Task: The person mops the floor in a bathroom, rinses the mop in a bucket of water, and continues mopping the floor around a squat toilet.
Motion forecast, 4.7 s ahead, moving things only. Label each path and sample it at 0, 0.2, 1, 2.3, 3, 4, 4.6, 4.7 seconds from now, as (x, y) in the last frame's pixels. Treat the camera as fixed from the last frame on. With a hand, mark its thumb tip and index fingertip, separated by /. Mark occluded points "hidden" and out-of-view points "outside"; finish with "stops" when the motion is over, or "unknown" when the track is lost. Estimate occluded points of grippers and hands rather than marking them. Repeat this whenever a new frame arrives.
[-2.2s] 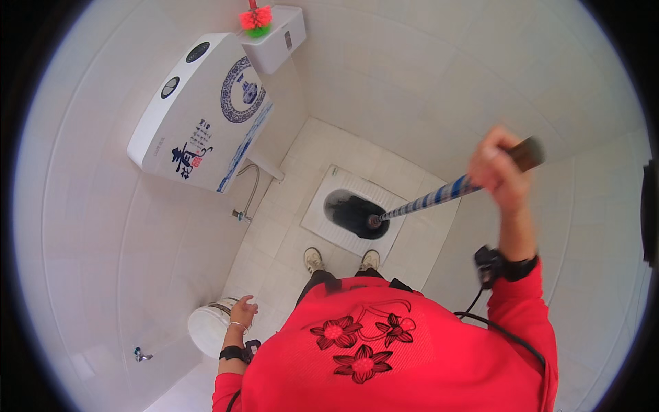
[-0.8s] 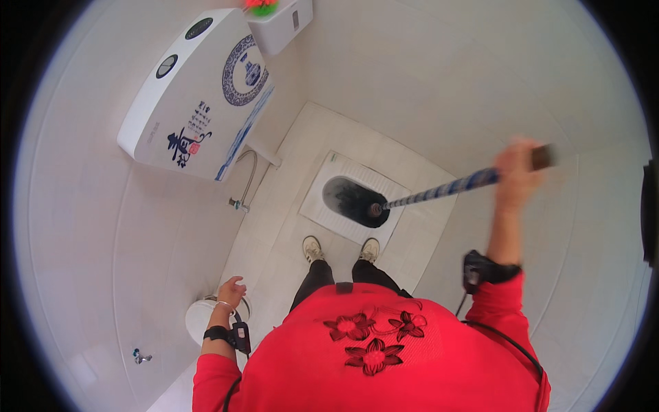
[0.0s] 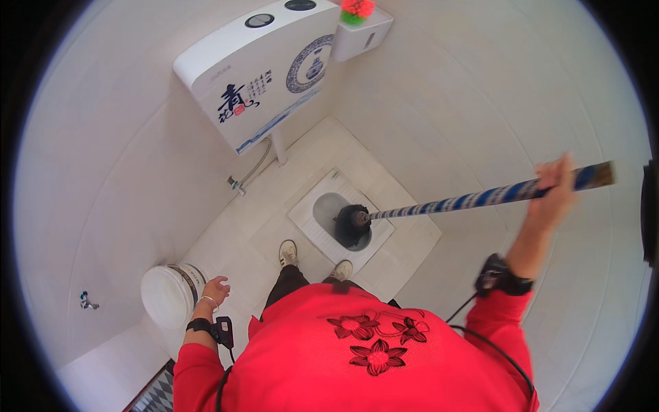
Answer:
mop with blue striped handle and dark head: (422, 209) (386, 219) (388, 209) (389, 211) (391, 222) (338, 186) (343, 209) (351, 214)
left hand: (229, 288)/(228, 281) (235, 293)/(234, 285) (229, 289)/(228, 283) (232, 285)/(231, 277) (229, 278)/(228, 270) (224, 308)/(222, 302) stops
right hand: (554, 156)/(549, 178) (440, 199)/(442, 210) (431, 192)/(438, 203) (421, 200)/(425, 207) (422, 212)/(423, 219) (358, 172)/(367, 174) (350, 203)/(355, 205) (354, 212)/(359, 215)

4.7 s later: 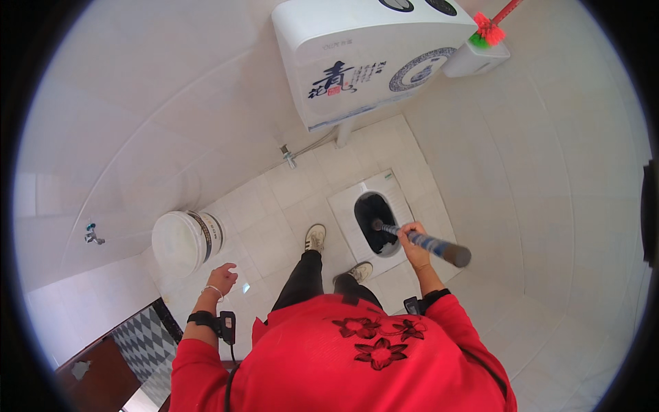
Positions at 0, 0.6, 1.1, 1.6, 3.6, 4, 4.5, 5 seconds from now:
mop with blue striped handle and dark head: (399, 232) (474, 265) (436, 264) (461, 248) (372, 264) (344, 293) (290, 309) (276, 349)
left hand: (235, 277)/(234, 269) (247, 273)/(247, 265) (245, 272)/(245, 263) (223, 271)/(223, 264) (224, 358)/(209, 339) (282, 357)/(282, 339) (201, 353)/(200, 350) (207, 374)/(206, 372)
right hand: (403, 231)/(407, 235) (600, 264)/(591, 283) (472, 267)/(471, 272) (535, 247)/(534, 260) (378, 267)/(381, 263) (346, 292)/(345, 286) (296, 309)/(298, 302) (283, 350)/(285, 345)

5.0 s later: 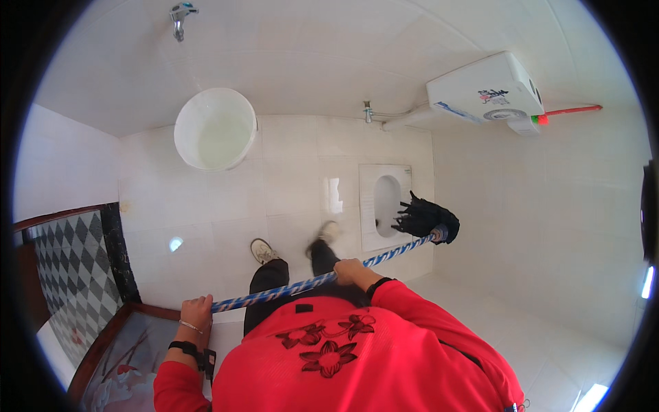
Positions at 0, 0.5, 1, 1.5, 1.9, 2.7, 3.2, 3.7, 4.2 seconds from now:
mop with blue striped handle and dark head: (350, 271) (366, 254) (364, 230) (383, 242) (375, 245) (371, 249) (361, 252) (356, 258) (297, 273)
left hand: (210, 305)/(211, 301) (218, 306)/(220, 295) (182, 204)/(185, 200) (262, 251)/(262, 246) (252, 249)/(250, 249) (190, 291)/(191, 285) (180, 318)/(180, 310) (186, 331)/(188, 323) (149, 356)/(143, 355)
right hand: (343, 279)/(343, 275) (348, 269)/(348, 265) (330, 239)/(327, 236) (351, 249)/(346, 242) (348, 253)/(344, 246) (355, 256)/(349, 252) (346, 269)/(344, 264) (342, 269)/(341, 264) (327, 271)/(327, 264)

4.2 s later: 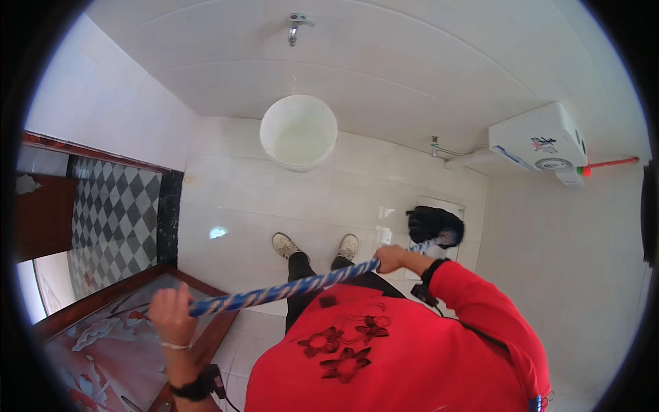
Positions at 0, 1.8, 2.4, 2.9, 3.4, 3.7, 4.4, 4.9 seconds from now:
mop with blue striped handle and dark head: (366, 267) outside (133, 31) (147, 161) (124, 176) (121, 178) (98, 185) (91, 152)
left hand: (202, 309)/(197, 306) (231, 324)/(229, 317) (242, 356)/(239, 352) (167, 336)/(149, 327) (58, 285)/(57, 280) (40, 252)/(42, 241) unknown

